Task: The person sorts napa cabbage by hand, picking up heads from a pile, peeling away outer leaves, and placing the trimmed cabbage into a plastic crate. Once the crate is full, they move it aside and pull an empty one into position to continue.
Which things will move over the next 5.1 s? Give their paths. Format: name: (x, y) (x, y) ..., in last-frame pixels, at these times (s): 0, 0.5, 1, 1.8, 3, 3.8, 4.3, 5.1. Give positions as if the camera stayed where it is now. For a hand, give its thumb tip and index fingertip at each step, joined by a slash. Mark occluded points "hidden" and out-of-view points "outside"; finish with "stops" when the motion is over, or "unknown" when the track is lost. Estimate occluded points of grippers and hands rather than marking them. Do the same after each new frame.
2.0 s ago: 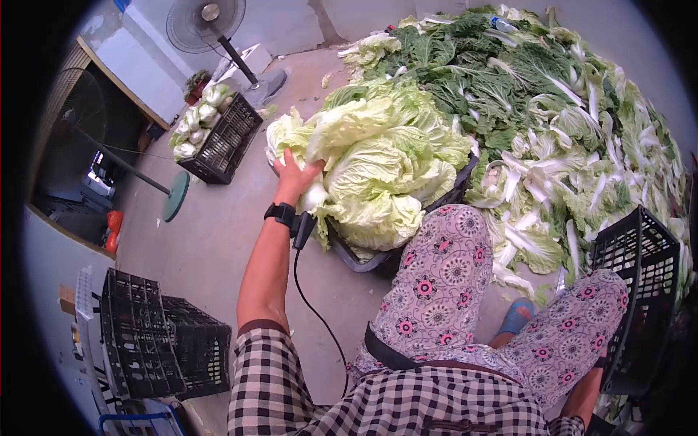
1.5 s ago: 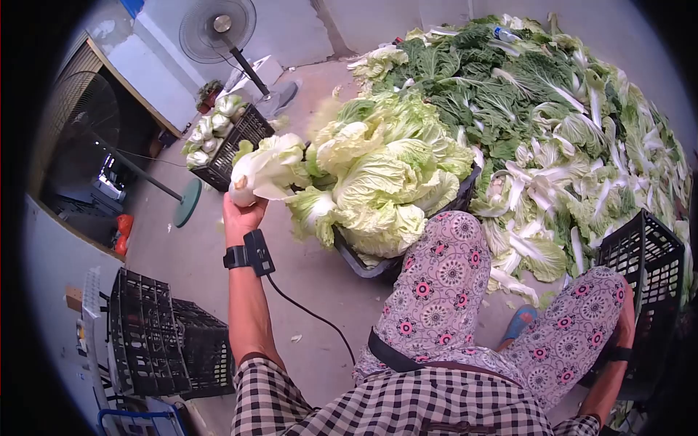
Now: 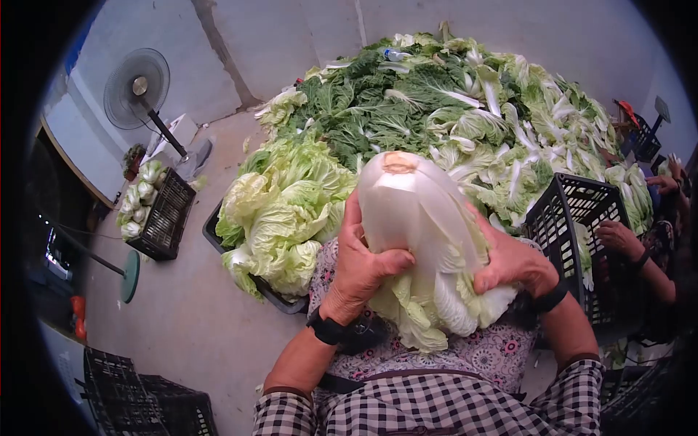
pale napa cabbage head: (423, 242) (451, 210) (508, 202) (606, 232) hidden hidden hidden hidden
left hand: (418, 261)/(380, 182) (446, 286)/(412, 219) (443, 277)/(423, 214) (222, 245)/(222, 235) (243, 234)/(260, 238) (237, 240)/(252, 236) (245, 234)/(258, 232) (234, 236)/(248, 230)
right hand: (474, 294)/(451, 199) (466, 246)/(456, 208) (516, 243)/(517, 207) (606, 246)/(609, 232) (386, 158)/(376, 142) (403, 174)/(396, 159) (412, 181)/(406, 168) (416, 185)/(411, 170)

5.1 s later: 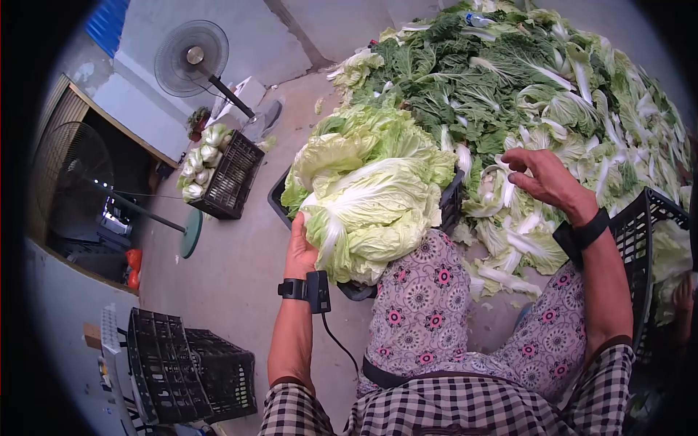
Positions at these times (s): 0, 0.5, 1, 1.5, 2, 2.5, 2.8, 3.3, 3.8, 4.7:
large leafy green napa cabbage: (369, 213) (405, 191) (528, 147) (487, 129) (503, 115) (551, 146) (674, 185) (677, 252) (669, 255) hidden
cream-white napa cabbage: (325, 158) (325, 158) (325, 158) (325, 158) (325, 158) (325, 158) (325, 158) (325, 158) (325, 158) (354, 201)
left hand: (301, 212)/(317, 205) (391, 221)/(329, 96) (506, 241)/(463, 150) (481, 188)/(460, 147) (494, 221)/(486, 172) (529, 290)/(487, 161) (521, 255)/(526, 212) (464, 259)/(471, 230) (332, 194)/(332, 181) (307, 196)/(317, 191)
right hand: (514, 180)/(509, 160) (522, 210)/(534, 92) (585, 176)/(560, 113) (567, 253)/(526, 133) (551, 256)/(536, 144) (623, 222)/(613, 146) unknown

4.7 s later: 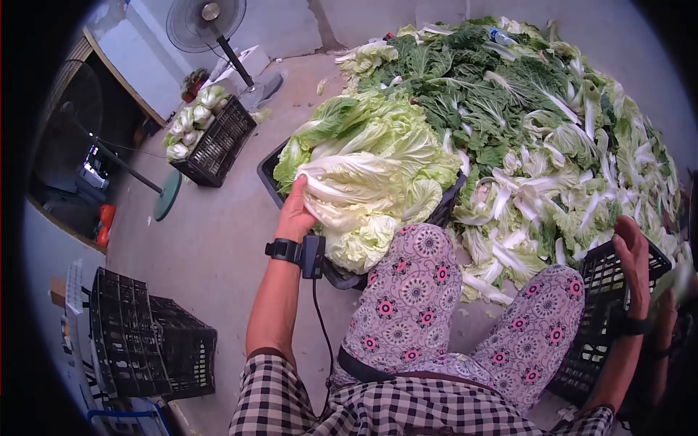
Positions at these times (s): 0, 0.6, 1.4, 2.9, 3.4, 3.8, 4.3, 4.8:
cream-white napa cabbage: (351, 187) (517, 252) (573, 229) hidden hidden hidden hidden hidden
compact pale napa cabbage: (362, 242) (362, 242) (362, 242) (360, 205) (340, 148) (514, 303) (527, 254) (571, 236)
left hand: (307, 174)/(316, 170) (496, 217)/(485, 127) (519, 287)/(512, 237) (342, 225)/(335, 199) (288, 166)/(329, 156) (497, 301)/(513, 255) (499, 326)/(490, 259) (499, 328)/(500, 264)
right hand: (619, 238)/(622, 219) (498, 326)/(528, 165) (580, 274)/(611, 211) (643, 284)/(644, 274) (582, 272)/(596, 218) (519, 327)/(557, 260) (538, 334)/(575, 210) (586, 303)/(594, 243)

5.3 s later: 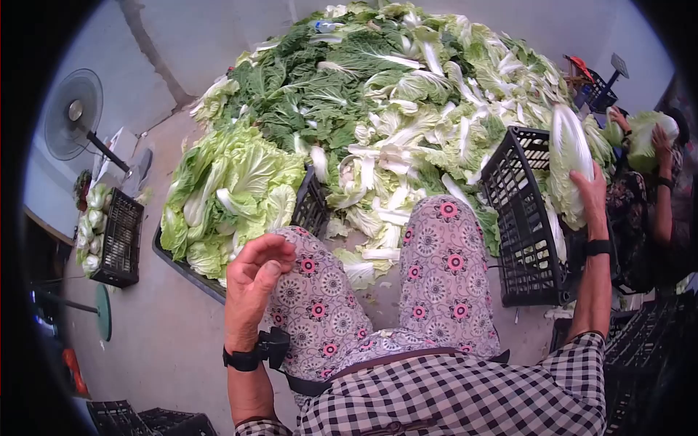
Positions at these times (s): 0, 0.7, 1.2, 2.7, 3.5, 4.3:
slender leafy napa cabbage: (204, 191) (204, 191) (204, 191) (239, 210) (238, 244) (253, 218)
left hand: (279, 263)/(281, 238) (201, 250)/(195, 243) (171, 209)/(158, 198) (241, 234)/(248, 208) (204, 277)/(195, 254) (219, 237)/(195, 167)
right hand: (574, 172)/(584, 157) (549, 196)/(547, 189) (535, 155)/(536, 143) (465, 181)/(460, 160) (452, 188)/(449, 168) (398, 280)/(396, 106)

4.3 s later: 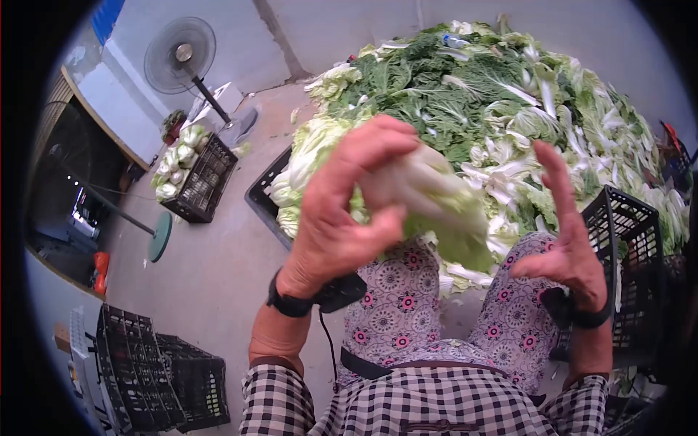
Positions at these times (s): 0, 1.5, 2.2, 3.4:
slender leafy napa cabbage: (428, 198) (653, 239) hidden hidden
small curved napa cabbage: (364, 215) (364, 215) (359, 208) (486, 217)
left hand: (391, 204)/(410, 137) (323, 226)/(315, 212) (342, 226)/(328, 209) (477, 234)/(439, 144)
right hand: (513, 287)/(547, 147) (655, 250)/(662, 232) (638, 227)/(641, 214) (495, 249)/(501, 199)

